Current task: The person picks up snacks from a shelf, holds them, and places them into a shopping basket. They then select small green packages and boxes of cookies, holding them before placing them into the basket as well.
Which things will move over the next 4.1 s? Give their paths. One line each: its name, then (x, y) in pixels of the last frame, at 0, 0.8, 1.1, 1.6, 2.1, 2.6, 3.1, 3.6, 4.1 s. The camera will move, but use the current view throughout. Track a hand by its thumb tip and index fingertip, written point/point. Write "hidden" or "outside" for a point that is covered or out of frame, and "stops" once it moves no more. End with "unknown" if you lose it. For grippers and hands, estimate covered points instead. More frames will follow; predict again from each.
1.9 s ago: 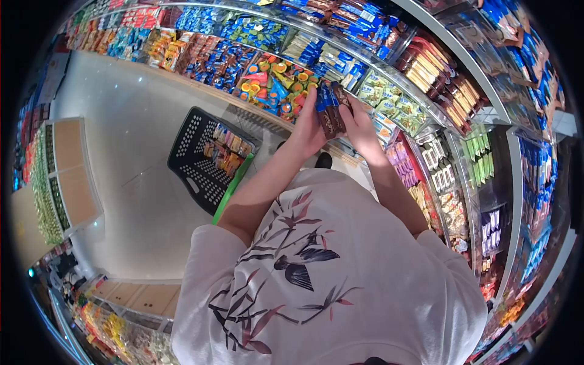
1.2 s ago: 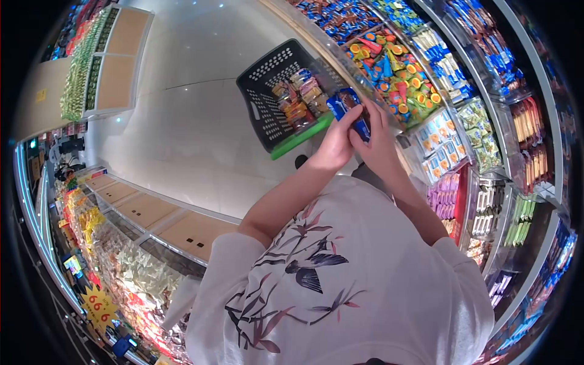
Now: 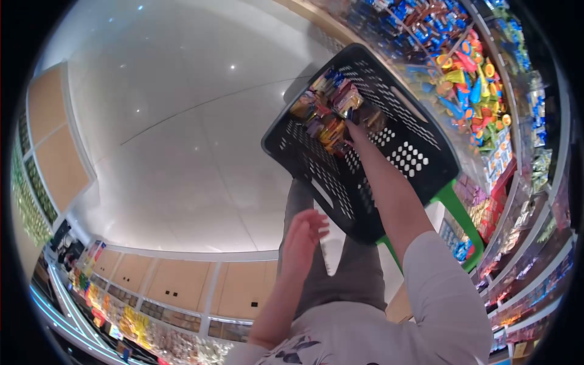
blue and brown snack packets: (348, 111) (331, 84) stops
left hand: (305, 224)/(314, 212) (297, 223)/(311, 211) (318, 252)/(331, 244) (377, 340)/(399, 323) (484, 328)/(487, 313) (524, 288)/(522, 280) (550, 214)/(552, 212) (532, 211)/(536, 207) (534, 196)/(537, 193)
right hand: (345, 120)/(356, 118) (330, 120)/(339, 114) (349, 137)/(347, 138) outside (475, 324)/(477, 319) (508, 268)/(509, 263) (550, 159)/(555, 148) (539, 112)/(548, 101) (538, 113)/(543, 96)

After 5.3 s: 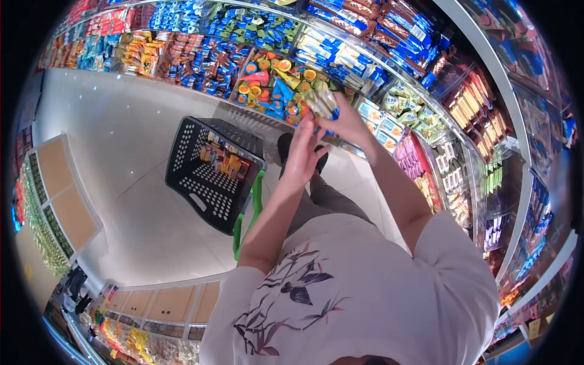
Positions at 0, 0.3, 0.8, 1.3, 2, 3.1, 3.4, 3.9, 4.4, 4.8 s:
cream and blue snack packets: (322, 104) (331, 141) (327, 154) (322, 157) (323, 166) (326, 156) (332, 155) (341, 158) (325, 158) (330, 162)
left hand: (307, 125)/(313, 119) (331, 132)/(342, 129) (327, 145)/(339, 142) (317, 153)/(328, 149) (325, 155)/(335, 151) (330, 153)/(334, 143) (339, 155)/(341, 140) (348, 163)/(350, 146) (333, 152)/(336, 145) (334, 156)/(337, 148)
right hand: (319, 120)/(327, 97) (334, 156)/(344, 130) (355, 154)/(352, 138) (357, 147)/(341, 145) (349, 176)/(333, 174) (358, 150)/(354, 139) (354, 148)/(354, 140) (351, 151)/(351, 142) (366, 146)/(363, 137) (345, 161)/(344, 149)

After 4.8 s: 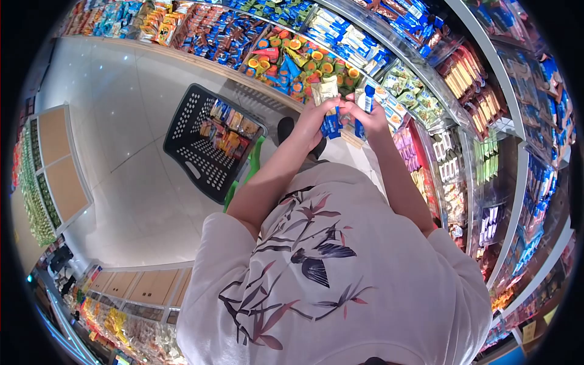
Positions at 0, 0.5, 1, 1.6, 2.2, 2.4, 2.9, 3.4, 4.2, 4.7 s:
cream and blue snack packets: (334, 107) (340, 105) (339, 103) (342, 100) (344, 98) (343, 99) (339, 100) (336, 100) (346, 97) (346, 98)
left hand: (338, 98)/(341, 96) (337, 98)/(342, 94) (339, 97)/(341, 91) (344, 93)/(347, 89) (347, 90)/(350, 89) (346, 90)/(348, 88) (343, 93)/(345, 89) (338, 93)/(340, 90) (349, 91)/(352, 87) (349, 92)/(352, 88)
right hand: (348, 105)/(347, 98) (336, 112)/(342, 102) (337, 110)/(340, 102) (343, 105)/(345, 97) (348, 101)/(349, 96) (347, 102)/(349, 96) (343, 104)/(345, 98) (339, 103)/(342, 98) (352, 101)/(351, 98) (352, 100)/(352, 98)

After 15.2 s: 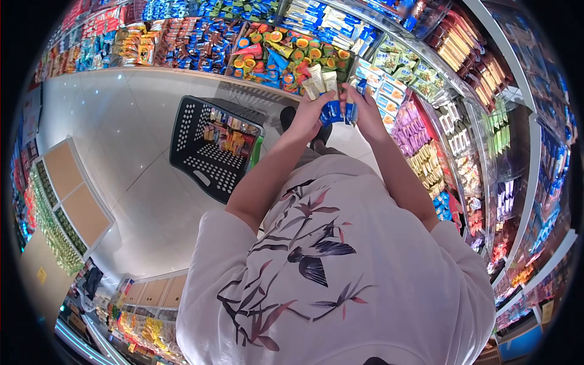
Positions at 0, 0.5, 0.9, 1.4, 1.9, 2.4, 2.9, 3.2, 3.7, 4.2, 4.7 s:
cream and blue snack packets: (330, 97) (343, 99) (347, 109) (324, 143) (258, 230) (212, 246) (178, 199) (177, 162) (209, 134) (207, 134) (200, 135)
left hand: (332, 93)/(335, 86) (353, 102)/(352, 89) (357, 112)/(355, 99) (334, 147)/(327, 131) (262, 232)/(261, 220) (212, 239)/(217, 233) (180, 199)/(176, 194) (180, 169)/(180, 161) (213, 138)/(207, 134) (208, 139)/(202, 135) (196, 145)/(192, 141)
right hand: (351, 89)/(343, 88) (356, 91)/(353, 91) (376, 94)/(359, 98) (341, 116)/(331, 122) (277, 226)/(274, 218) (222, 255)/(215, 252) (189, 189)/(181, 189) (183, 172)/(185, 168) (193, 180)/(200, 175) (198, 176)/(202, 175) (182, 190)/(185, 185)

